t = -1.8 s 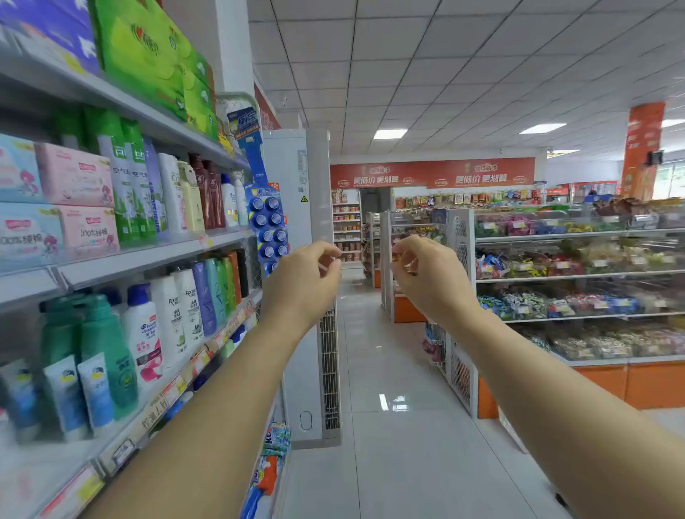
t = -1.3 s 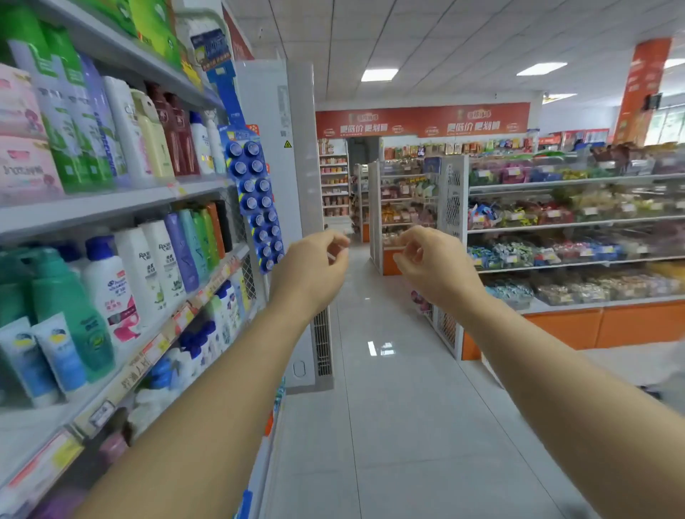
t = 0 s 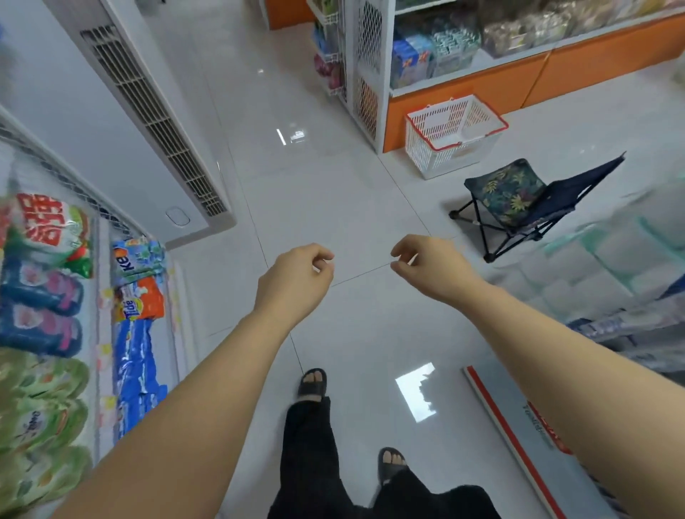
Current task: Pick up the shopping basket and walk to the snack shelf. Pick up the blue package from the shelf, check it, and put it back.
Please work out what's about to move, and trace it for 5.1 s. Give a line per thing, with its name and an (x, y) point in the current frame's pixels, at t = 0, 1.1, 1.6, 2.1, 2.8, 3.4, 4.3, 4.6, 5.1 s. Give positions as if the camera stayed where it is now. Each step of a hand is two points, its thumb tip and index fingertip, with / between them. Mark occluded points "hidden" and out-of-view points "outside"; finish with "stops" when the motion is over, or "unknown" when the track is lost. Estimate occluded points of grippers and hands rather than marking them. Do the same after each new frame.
left hand: (324, 259)/(332, 256) (421, 50)/(424, 53) (437, 7)/(440, 10) outside outside outside (455, 27)/(456, 28) (451, 49)/(450, 49) (452, 51)/(449, 51)
right hand: (395, 259)/(392, 253) (484, 70)/(483, 72) (494, 32)/(494, 34) (542, 16)/(542, 19) outside outside (473, 28)/(469, 28) (465, 46)/(461, 46) (463, 49)/(460, 46)

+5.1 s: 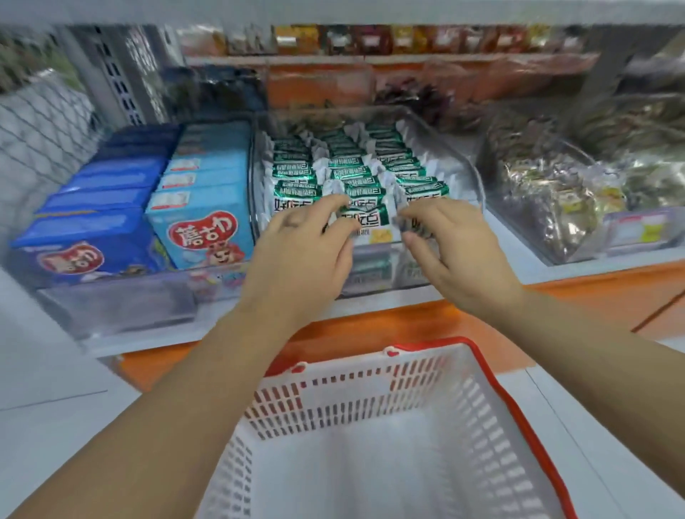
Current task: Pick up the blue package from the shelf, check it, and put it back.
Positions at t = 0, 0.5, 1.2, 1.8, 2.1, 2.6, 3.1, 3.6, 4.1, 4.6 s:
dark blue biscuit box: (91, 257) (91, 257) (91, 257) (99, 253) outside outside (54, 360) (84, 401) (92, 399) (32, 312)
left hand: (347, 236)/(348, 228) (314, 292)/(320, 248) (58, 282)/(59, 231) (52, 269)/(61, 215) outside outside (16, 407)/outside (4, 438)/outside outside outside
right hand: (404, 232)/(400, 215) (435, 296)/(422, 206) (147, 265)/(145, 227) (113, 255)/(111, 202) outside (68, 342)/outside (104, 420)/(22, 352) (177, 412)/(120, 340) (187, 404)/(148, 324) (99, 467)/(69, 279)

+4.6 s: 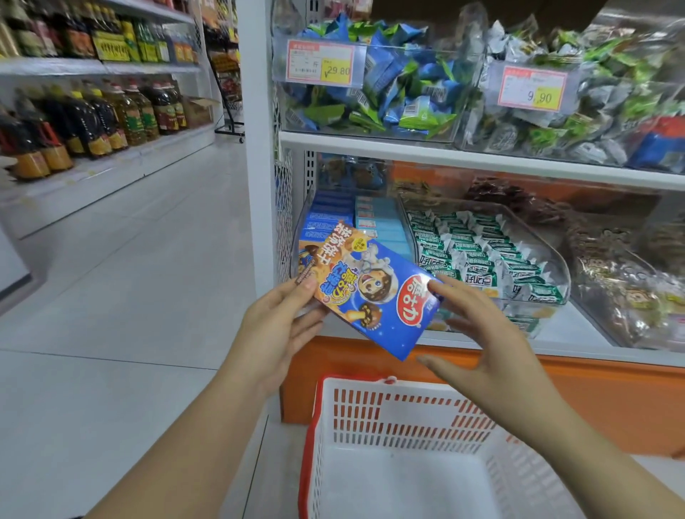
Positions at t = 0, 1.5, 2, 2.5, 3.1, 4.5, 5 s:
dark blue biscuit box: (372, 289) (402, 293) (399, 281) (342, 233) (317, 268) (301, 262) (301, 262)
dark blue biscuit box: (315, 244) (315, 244) (315, 244) (315, 244) (315, 244) (358, 231) (349, 223)
left hand: (316, 278)/(321, 282) (336, 288)/(346, 291) (355, 286)/(354, 265) (297, 253)/(285, 218) (312, 278)/(314, 240) (325, 223)/(330, 182) (273, 204)/(304, 202)
right hand: (410, 355)/(426, 279) (442, 321)/(445, 257) (436, 265)/(444, 231) (375, 228)/(366, 191) (332, 260)/(322, 249) (360, 241)/(356, 198) (390, 268)/(384, 227)

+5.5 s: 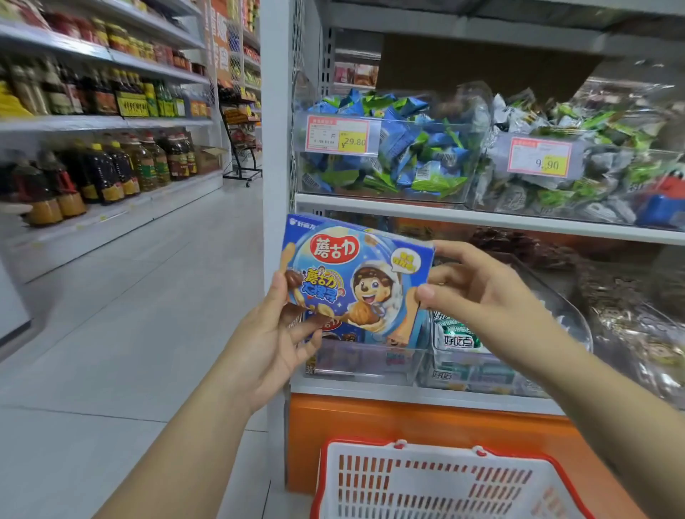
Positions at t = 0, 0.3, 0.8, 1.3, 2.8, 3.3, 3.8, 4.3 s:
dark blue biscuit box: (355, 280) (352, 286) (373, 284) (395, 308) (389, 326) (372, 251) (340, 281) (338, 295)
left hand: (287, 274)/(316, 278) (290, 280)/(304, 284) (307, 287)/(337, 308) (342, 313)/(350, 310) (384, 345)/(368, 280) (334, 324)/(331, 284) (334, 333)/(326, 292) (338, 331)/(327, 289)
right hand: (423, 292)/(414, 248) (412, 280)/(400, 245) (426, 259)/(418, 245) (444, 273)/(431, 284) (408, 339)/(392, 292) (398, 258)/(399, 220) (359, 275)/(351, 257) (356, 285)/(349, 284)

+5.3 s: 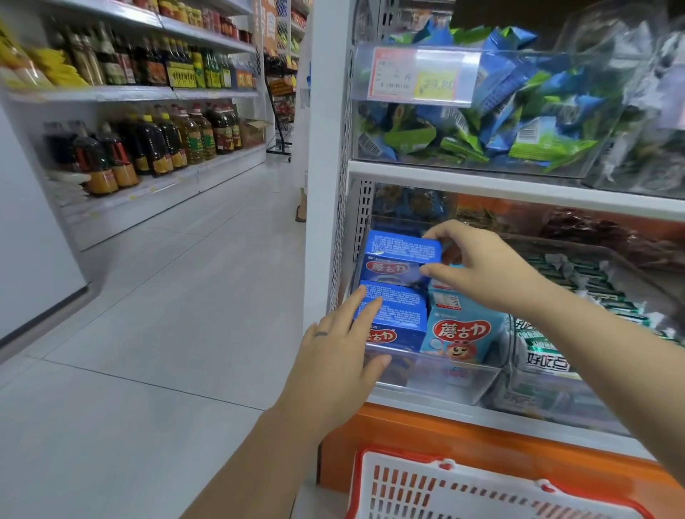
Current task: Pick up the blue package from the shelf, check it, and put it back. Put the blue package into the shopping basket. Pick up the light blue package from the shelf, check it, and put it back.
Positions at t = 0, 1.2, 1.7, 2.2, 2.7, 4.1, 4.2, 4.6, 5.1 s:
dark blue biscuit box: (399, 260) (681, 422) outside outside outside outside hidden hidden hidden
dark blue biscuit box: (392, 260) (392, 260) (392, 260) (392, 260) (392, 260) (391, 265) (393, 265) (398, 248) (433, 284)
left hand: (395, 347)/(380, 284) (556, 380)/(578, 396) outside/(515, 506) outside/(468, 484) outside/(476, 478) (372, 328)/(378, 295) (376, 329)/(380, 297) (379, 323)/(380, 286) (403, 313)/(388, 234)
right hand: (418, 266)/(421, 243) outside outside outside outside (410, 272)/(405, 251) (409, 274)/(405, 252) (417, 254)/(418, 227) (465, 304)/(459, 251)

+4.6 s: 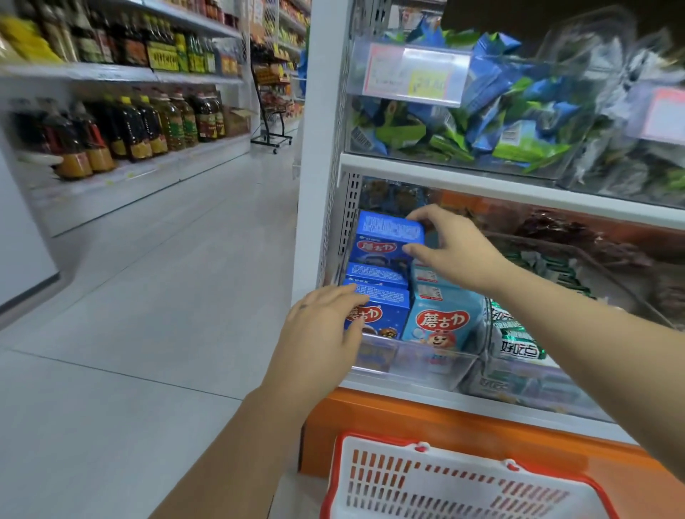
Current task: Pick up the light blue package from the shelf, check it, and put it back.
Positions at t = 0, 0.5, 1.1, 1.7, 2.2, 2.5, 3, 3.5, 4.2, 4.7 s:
dark blue biscuit box: (385, 240) (421, 271) (422, 258) (430, 272) (420, 285) (456, 279) (447, 275) (452, 294) (467, 273) (490, 256)
left hand: (366, 311)/(367, 276) (392, 298)/(380, 223) (335, 265)/(337, 230) (360, 275)/(357, 234) (352, 275)/(369, 267) (388, 306)/(383, 257) (403, 314)/(391, 253) (384, 287)/(374, 232) (431, 317)/(440, 253) (420, 306)/(390, 244)
right hand: (403, 246)/(405, 221) (450, 290)/(445, 241) (490, 299)/(495, 244) (491, 227)/(510, 188) (496, 249)/(476, 208) (520, 246)/(494, 235) (523, 276)/(505, 246) (513, 260)/(499, 262) (567, 248)/(510, 253) (530, 259)/(549, 237)

